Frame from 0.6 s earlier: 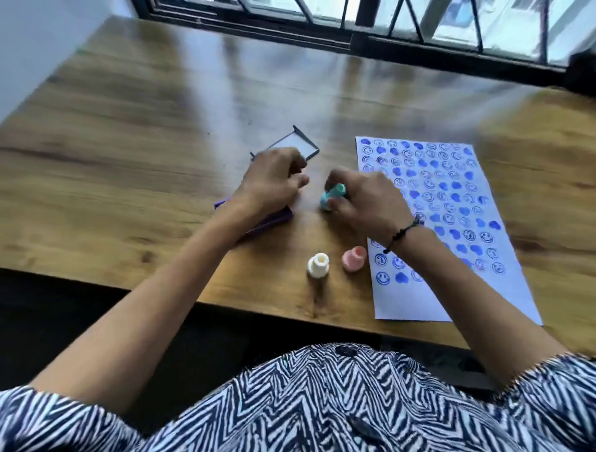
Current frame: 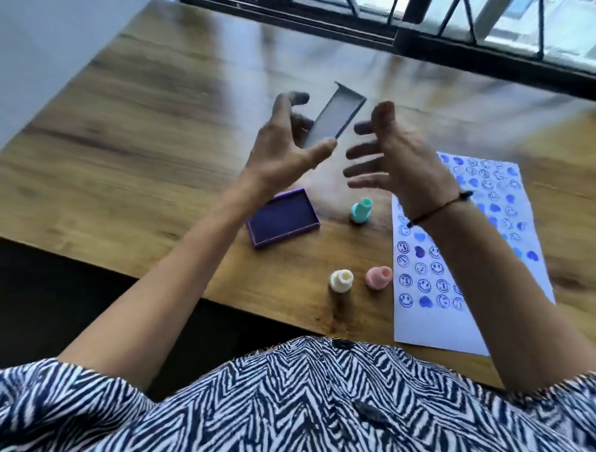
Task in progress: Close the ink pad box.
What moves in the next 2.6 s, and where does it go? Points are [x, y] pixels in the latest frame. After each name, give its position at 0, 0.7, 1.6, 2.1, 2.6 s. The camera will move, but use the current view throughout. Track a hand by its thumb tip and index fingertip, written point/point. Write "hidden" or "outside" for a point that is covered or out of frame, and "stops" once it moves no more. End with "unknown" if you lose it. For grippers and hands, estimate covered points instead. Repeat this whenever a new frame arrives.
ink pad lid: [333, 117] [283, 218] [275, 220] [269, 219] [267, 210]
left hand: [337, 142]/[307, 101] [215, 203]/[235, 164] [220, 228]/[238, 171] stops
right hand: [374, 100]/[352, 133] [256, 232]/[295, 190] [247, 233]/[283, 189] [242, 237]/[281, 191] [238, 227]/[277, 181]

